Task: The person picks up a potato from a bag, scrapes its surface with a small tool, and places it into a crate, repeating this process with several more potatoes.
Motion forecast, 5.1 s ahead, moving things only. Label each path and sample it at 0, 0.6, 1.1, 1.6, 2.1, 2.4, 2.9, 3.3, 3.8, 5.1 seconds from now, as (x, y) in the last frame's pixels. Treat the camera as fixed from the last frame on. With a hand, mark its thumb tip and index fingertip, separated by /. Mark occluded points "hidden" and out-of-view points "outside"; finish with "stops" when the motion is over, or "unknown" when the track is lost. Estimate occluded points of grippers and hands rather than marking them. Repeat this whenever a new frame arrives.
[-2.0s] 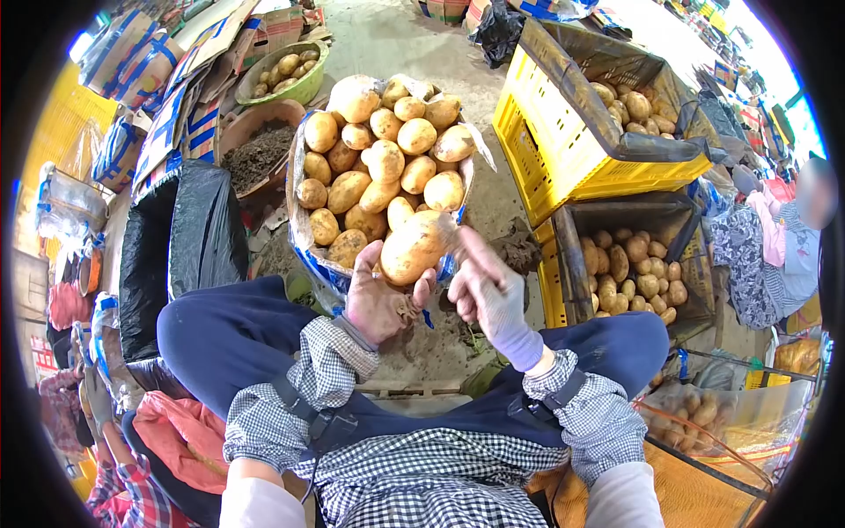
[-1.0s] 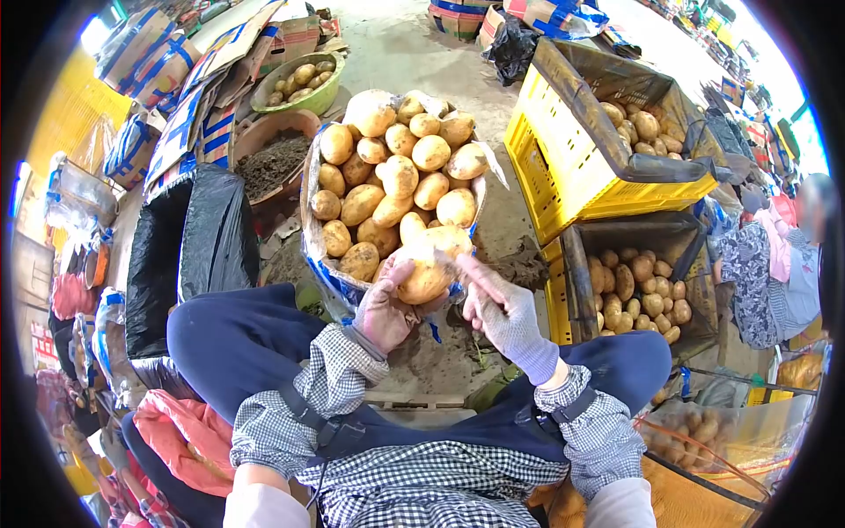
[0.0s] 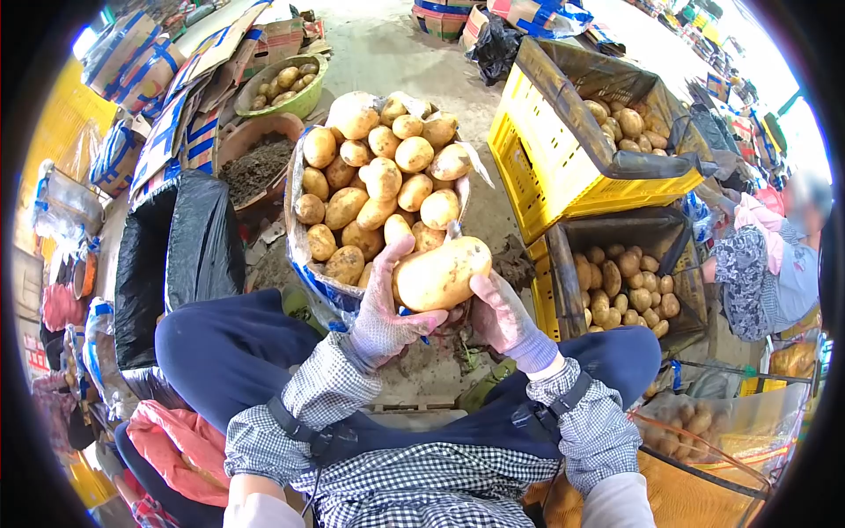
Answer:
small scraping knife: (456, 234) hidden hidden hidden (535, 238) (439, 260) (409, 291) (446, 259) (438, 275) (440, 256)
large oblong potato: (442, 273) (438, 278) (479, 288) (611, 292) (597, 296) stops
oval dirt-spotted potato: (440, 209) (440, 209) (440, 209) (420, 189) (433, 237) (410, 275) (405, 275) (411, 275) (411, 279) (441, 291)
left hand: (447, 317)/(412, 241) (442, 323)/(411, 250) (438, 291)/(426, 252) (446, 232)/(457, 193) (425, 220)/(446, 231) (426, 307)/(402, 247) (420, 310)/(397, 245) (429, 314)/(407, 246) (429, 315)/(407, 245) (403, 278)/(444, 291)
right hand: (476, 278)/(452, 256) (451, 307)/(465, 242) (518, 271)/(483, 271) (632, 294)/(617, 289) (540, 266)/(547, 233) (458, 283)/(452, 255) (429, 308)/(417, 281) (468, 281)/(457, 257) (463, 294)/(448, 270) (486, 288)/(455, 259)

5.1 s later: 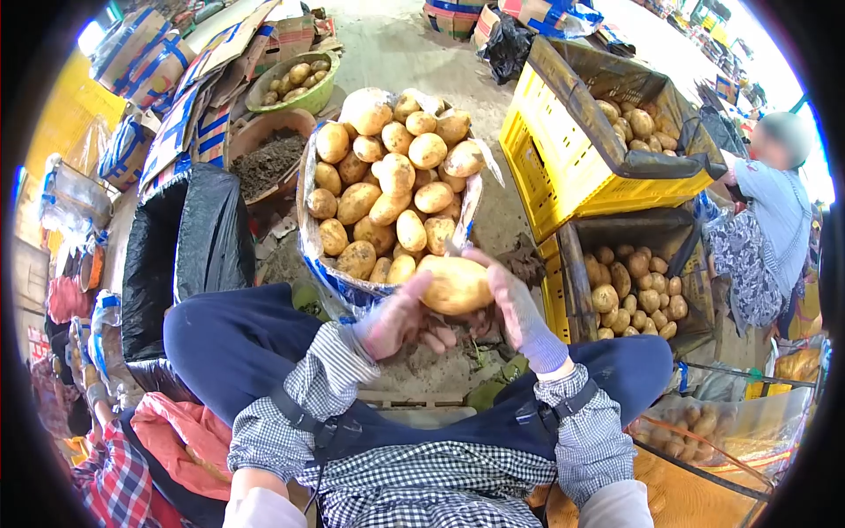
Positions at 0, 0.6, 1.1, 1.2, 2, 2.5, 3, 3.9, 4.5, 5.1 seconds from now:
small scraping knife: (456, 249) (481, 245) (501, 241) (471, 245) (447, 248) (446, 254) (486, 236) (548, 209) (562, 200) (576, 190)
oval dirt-spotted potato: (456, 285) (621, 278) hidden hidden hidden hidden hidden hidden hidden hidden
pale oval potato: (411, 230) (411, 224) (425, 258) (419, 274) (419, 276) (405, 272) (552, 228) hidden hidden hidden
rounded yellow potato: (433, 197) (433, 197) (433, 197) (433, 197) (433, 197) (433, 197) (433, 197) (493, 239) hidden hidden
left hand: (419, 270)/(459, 285) (419, 234)/(406, 233) (411, 254)/(437, 248) (406, 275)/(425, 256) (434, 303)/(415, 247) (383, 263)/(408, 253) (427, 227)/(409, 196) (515, 265)/(497, 199) (506, 199)/(510, 178) (414, 189)/(376, 156)
right hand: (501, 282)/(470, 254) (638, 280)/(619, 275) (511, 265)/(512, 230) (488, 273)/(482, 238) (469, 270)/(458, 244) (461, 286)/(456, 249) (584, 218)/(553, 212) (489, 283)/(534, 216) unknown

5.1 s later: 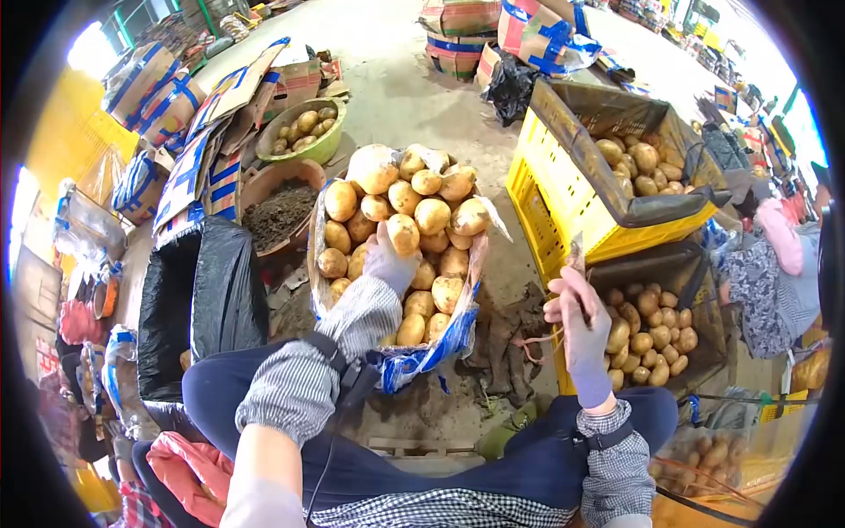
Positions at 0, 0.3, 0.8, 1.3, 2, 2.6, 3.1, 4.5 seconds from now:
small scraping knife: (576, 259) (546, 265) (488, 302) (473, 319) hidden hidden (523, 271) (568, 259)
knobbly yellow potato: (401, 234) (402, 233) (430, 326) (429, 329) (623, 181) hidden hidden hidden
round yellow potato: (432, 215) (432, 215) (432, 215) (432, 215) (432, 215) (456, 254) (465, 320) hidden
left hand: (420, 254)/(382, 221) (417, 226)/(393, 214) (446, 356)/(430, 297) (431, 339)/(428, 306) (428, 253)/(406, 219) (471, 281)/(449, 230) (467, 361)/(443, 287) (425, 260)/(422, 266)
right hand: (567, 291)/(567, 267) (549, 297)/(555, 264) (507, 322)/(502, 293) (488, 342)/(480, 311) (652, 181)/(635, 176) (525, 292)/(510, 286) (472, 360)/(499, 282) (562, 282)/(557, 266)

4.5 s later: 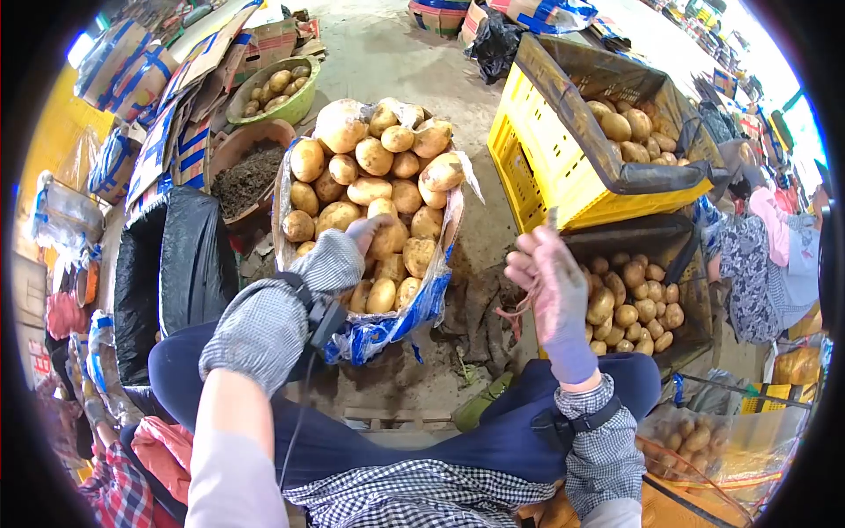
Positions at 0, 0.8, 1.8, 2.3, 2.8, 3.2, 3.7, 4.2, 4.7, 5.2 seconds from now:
small scraping knife: (552, 224) (518, 246) hidden hidden hidden (479, 243) (534, 218) (581, 196) (474, 256) (419, 293)
long yellow potato: (384, 227) (428, 293) (509, 228) hidden hidden hidden hidden hidden hidden hidden
smooth oblong potato: (370, 190) (370, 190) (370, 190) (374, 193) (420, 271) (421, 306) (486, 261) hidden hidden hidden
plump yellow potato: hidden hidden hidden hidden hidden (373, 259) (373, 259) (373, 237) (381, 281) (389, 313)
left hand: (394, 221)/(392, 228) (416, 337)/(407, 277) (405, 281)/(386, 247) (370, 201)/(377, 178) (422, 313)/(417, 239) (415, 345)/(402, 264) (394, 297)/(386, 239) (397, 248)/(354, 226) (356, 248)/(407, 256) (411, 349)/(390, 270)
right hand: (544, 251)/(539, 231) (449, 316)/(486, 253) (550, 231)/(536, 218) (625, 189)/(602, 168) (455, 290)/(435, 280) (440, 345)/(453, 264) (507, 270)/(490, 240) (600, 212)/(578, 192) (479, 288)/(485, 240) (444, 322)/(432, 284)

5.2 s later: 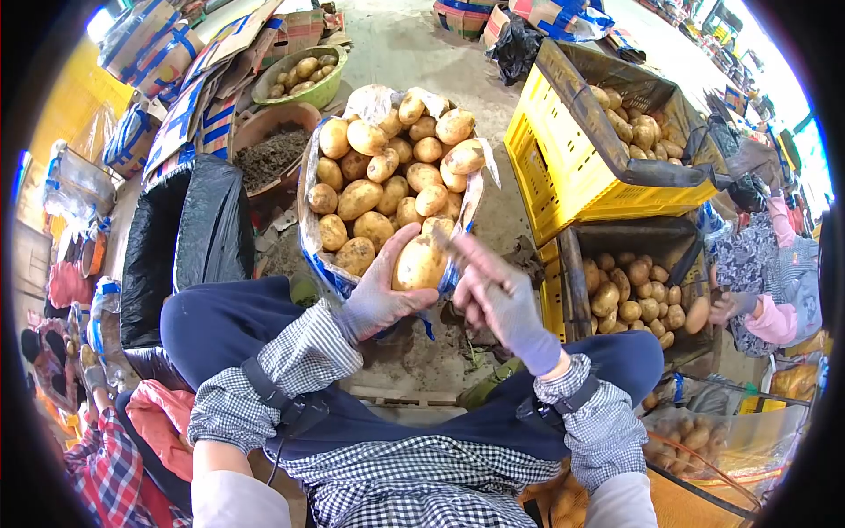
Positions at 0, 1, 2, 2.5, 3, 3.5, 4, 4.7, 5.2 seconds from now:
small scraping knife: (449, 246) (455, 240) (430, 255) (497, 232) (559, 211) (611, 194) (570, 197) (494, 206) hidden
plump yellow potato: (420, 261) (432, 264) (409, 251) (449, 268) (463, 259) (640, 225) hidden hidden hidden
golden oval potato: hidden hidden hidden (411, 211) (411, 211) hidden hidden (440, 253) (453, 261)
left hand: (438, 297)/(420, 227) (417, 295)/(424, 225) (376, 227)/(419, 237) (445, 286)/(436, 249) (450, 287)/(442, 239) (402, 197)/(394, 176) (438, 208)/(440, 185) (424, 245)/(442, 221) (434, 241)/(441, 232)
right hand: (470, 273)/(460, 239) (480, 257)/(468, 238) (461, 276)/(447, 244) (482, 251)/(451, 256) (500, 241)/(453, 253) (670, 228)/(626, 201) unknown

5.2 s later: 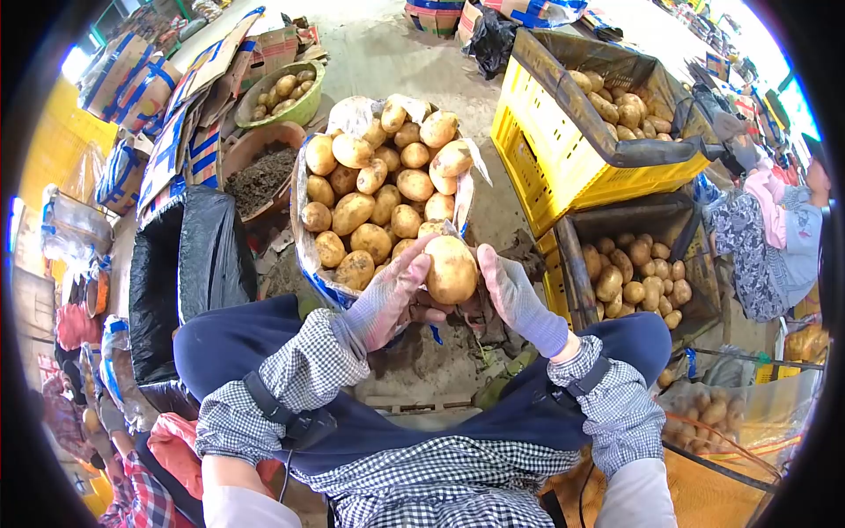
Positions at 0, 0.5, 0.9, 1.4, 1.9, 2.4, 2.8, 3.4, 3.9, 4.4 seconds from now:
small scraping knife: hidden hidden hidden hidden (498, 199) (548, 180) (582, 167) (516, 203) (447, 242) (447, 246)
golden oval potato: (449, 269) (485, 248) (639, 69) hidden hidden hidden hidden hidden hidden hidden
smooth oval potato: (371, 243) (371, 243) (371, 243) (421, 237) (447, 249) (632, 72) hidden hidden hidden hidden
dirt-streaked potato: hidden hidden (434, 238) (434, 238) (434, 238) (434, 238) (439, 231) (431, 255) (425, 264) (422, 264)
left hand: (426, 254)/(434, 241) (398, 221)/(409, 212) (390, 284)/(395, 280) (424, 261)/(422, 218) (441, 278)/(443, 223) (397, 233)/(395, 203) (442, 258)/(439, 211) (450, 297)/(423, 222) (436, 301)/(414, 224) (435, 298)/(412, 228)
right hand: (481, 254)/(456, 259) (522, 222)/(477, 230) (657, 66)/(629, 67) (480, 257)/(472, 250) (459, 275)/(474, 217) (650, 94)/(634, 81) (583, 185)/(575, 169) (451, 287)/(452, 235) (474, 270)/(463, 232) (470, 278)/(459, 244)

